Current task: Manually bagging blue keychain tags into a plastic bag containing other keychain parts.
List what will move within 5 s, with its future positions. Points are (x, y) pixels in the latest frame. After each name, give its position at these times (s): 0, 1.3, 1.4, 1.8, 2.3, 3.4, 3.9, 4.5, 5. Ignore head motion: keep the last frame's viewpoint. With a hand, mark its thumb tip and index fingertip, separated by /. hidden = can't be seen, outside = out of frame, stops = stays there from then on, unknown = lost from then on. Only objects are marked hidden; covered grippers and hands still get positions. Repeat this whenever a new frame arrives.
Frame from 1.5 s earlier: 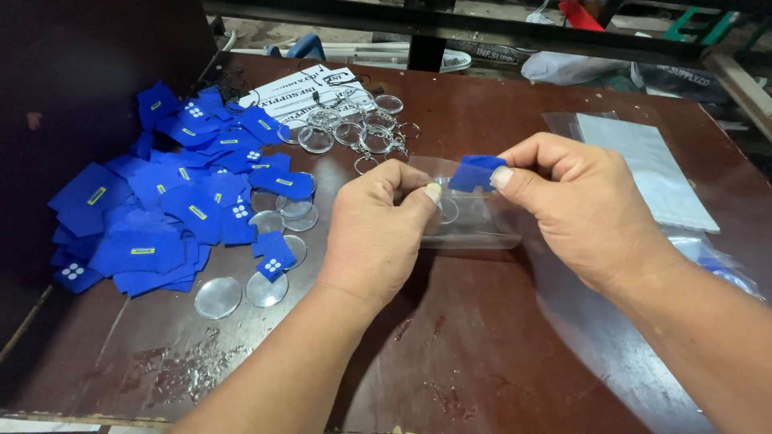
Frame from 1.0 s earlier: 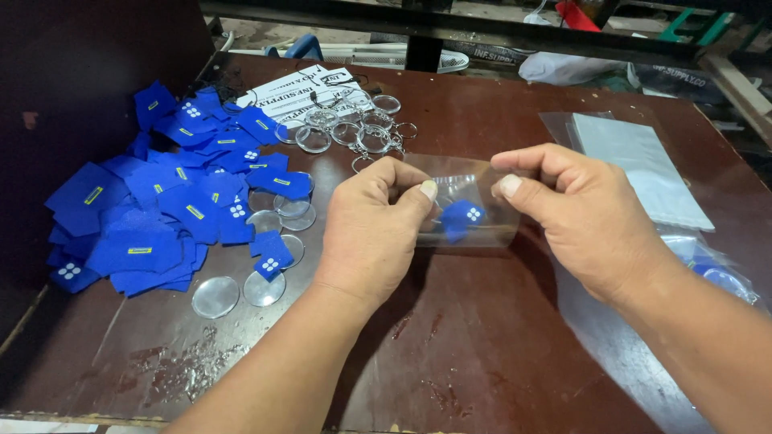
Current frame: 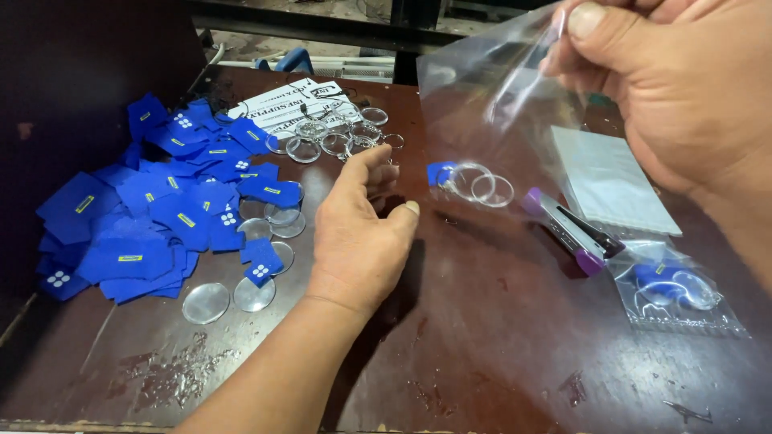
clear plastic bag with keychain parts: (497, 115) (427, 248) (429, 245) (428, 240) (423, 227) (428, 232) (428, 228) (432, 248) (436, 245)
blue tag with four white dots: (442, 174) (442, 174) (442, 174) (438, 192) (456, 224) (493, 217) (486, 213) (481, 213) (496, 202)
left hand: (408, 206)/(391, 151) (396, 212)/(405, 205) (396, 210)/(404, 210) (391, 201)/(389, 214) (381, 200)/(385, 204) (388, 204)/(391, 211) (382, 199)/(385, 214) (383, 204)/(394, 208) (392, 200)/(393, 190)
right hand: (568, 16)/(566, 30) (440, 209)/(427, 200) (441, 215)/(444, 216) (450, 223)/(442, 210) (457, 241)/(452, 243) (498, 233)/(486, 201) (498, 229)/(491, 214) (503, 227)/(490, 215) (516, 213)/(510, 201)

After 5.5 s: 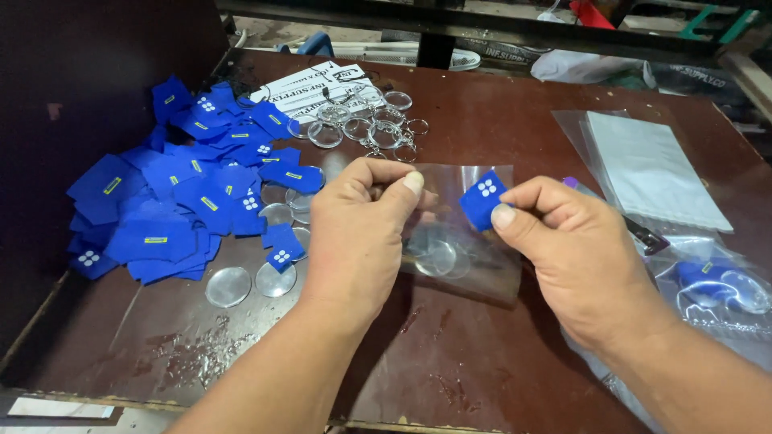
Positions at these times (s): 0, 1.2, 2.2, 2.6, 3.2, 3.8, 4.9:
clear plastic bag with keychain parts: (461, 231) (474, 219) (475, 220) (475, 222) (473, 224) stops
blue tag with four white dots: (484, 200) (502, 110) (484, 146) (485, 135) (481, 153) (475, 135) (476, 164)
left hand: (415, 177)/(417, 179) (429, 192)/(436, 205) (433, 191)/(437, 204) (437, 195)/(439, 206) (437, 196)/(437, 210) (444, 203)/(440, 210) (442, 195)/(437, 206)
right hand: (493, 213)/(487, 212) (521, 104)/(517, 112) (502, 132)/(498, 153) (505, 125)/(503, 146) (498, 147)/(496, 163) (494, 127)/(494, 141) (496, 155)/(489, 170)

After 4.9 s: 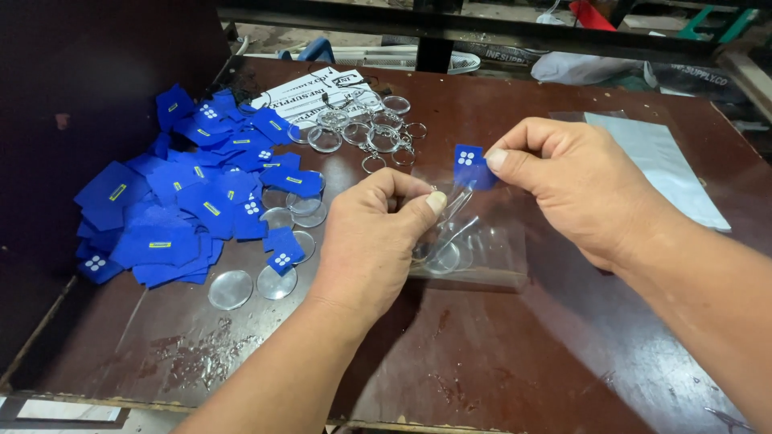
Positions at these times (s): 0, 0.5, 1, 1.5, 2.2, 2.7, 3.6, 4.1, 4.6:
clear plastic bag with keychain parts: (468, 229) (464, 224) (461, 220) (474, 138) (516, 110) (488, 193) (469, 228) (465, 225) (462, 227)
blue tag with four white dots: (473, 168) (478, 169) (479, 215) (458, 179) (458, 179) (458, 179) (450, 195) (463, 189) (466, 173)
left hand: (440, 198)/(435, 208) (428, 195)/(430, 204) (424, 191)/(429, 194) (385, 159)/(417, 173) (411, 211)/(410, 164) (425, 165)/(429, 178) (407, 203)/(414, 198) (411, 211)/(413, 188) (402, 197)/(411, 202)
right hand: (492, 159)/(486, 173) (498, 162)/(490, 175) (506, 166)/(492, 164) (560, 72)/(556, 74) (615, 4)/(597, 18) (534, 81)/(506, 110) (464, 202)/(459, 203) (465, 202)/(453, 176) (480, 172)/(478, 181)

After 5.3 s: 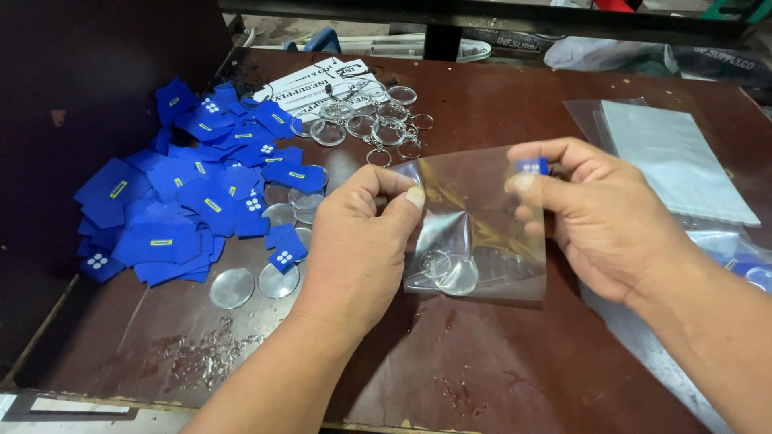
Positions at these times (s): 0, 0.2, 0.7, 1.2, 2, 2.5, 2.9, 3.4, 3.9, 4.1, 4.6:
blue tag with four white dots: (531, 168) (557, 166) (560, 179) (528, 184) (544, 168) (526, 171) (554, 108) (503, 120) (496, 126) (494, 138) (489, 159)
left hand: (417, 195)/(419, 207) (415, 197)/(417, 208) (413, 202)/(418, 212) (416, 202)/(418, 210) (427, 188)/(430, 196) (434, 192)/(437, 190) (436, 197)/(436, 205) (437, 193)/(435, 204) stops
right hand: (514, 186)/(513, 157) (523, 177)/(550, 184) (530, 192)/(526, 171) (534, 196)/(527, 166) (544, 176)/(551, 176) (539, 177)/(533, 165) (580, 101)/(579, 103) (530, 108)/(527, 110) (522, 111)/(517, 116) (519, 122)/(507, 128) (508, 147)/(508, 154)

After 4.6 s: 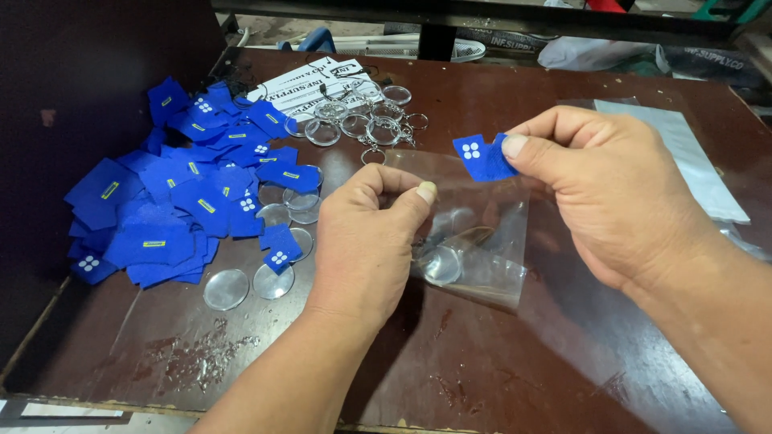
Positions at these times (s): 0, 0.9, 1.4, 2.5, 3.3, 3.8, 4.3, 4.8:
blue tag with four white dots: (484, 158) (479, 150) (498, 114) (507, 119) (493, 123) (497, 130) (488, 152) (487, 147)
left hand: (428, 189)/(425, 202) (429, 192)/(426, 203) (428, 195)/(429, 206) (408, 172)/(422, 200) (424, 195)/(425, 199) stops
right hand: (503, 146)/(502, 153) (503, 140)/(497, 143) (528, 101)/(527, 111) (535, 108)/(536, 122) (518, 114)/(516, 122) (527, 117)/(522, 122) (513, 137)/(504, 144) (542, 128)/(519, 132)

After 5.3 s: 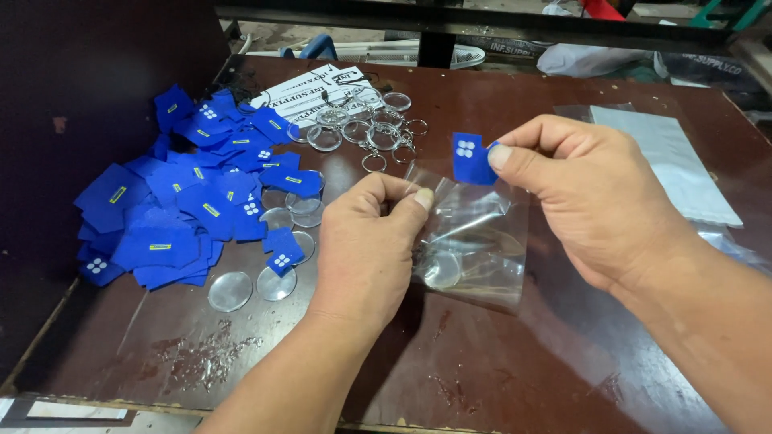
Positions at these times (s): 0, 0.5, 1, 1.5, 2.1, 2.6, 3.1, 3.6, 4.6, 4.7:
blue tag with four white dots: (474, 159) (490, 124) (487, 136) (482, 156) (478, 150) (473, 172) (477, 157) (470, 158) (464, 150) (463, 159)
left hand: (424, 195)/(424, 211) (404, 174)/(424, 207) (416, 189)/(423, 214) (417, 190)/(424, 213) (419, 196)/(424, 214) stops
right hand: (491, 155)/(489, 162) (512, 121)/(510, 128) (505, 131)/(503, 139) (500, 152)/(496, 159) (500, 150)/(495, 162) (490, 161)/(491, 185) (502, 143)/(495, 171) (495, 142)/(481, 168) (489, 147)/(476, 156) (490, 155)/(478, 165)

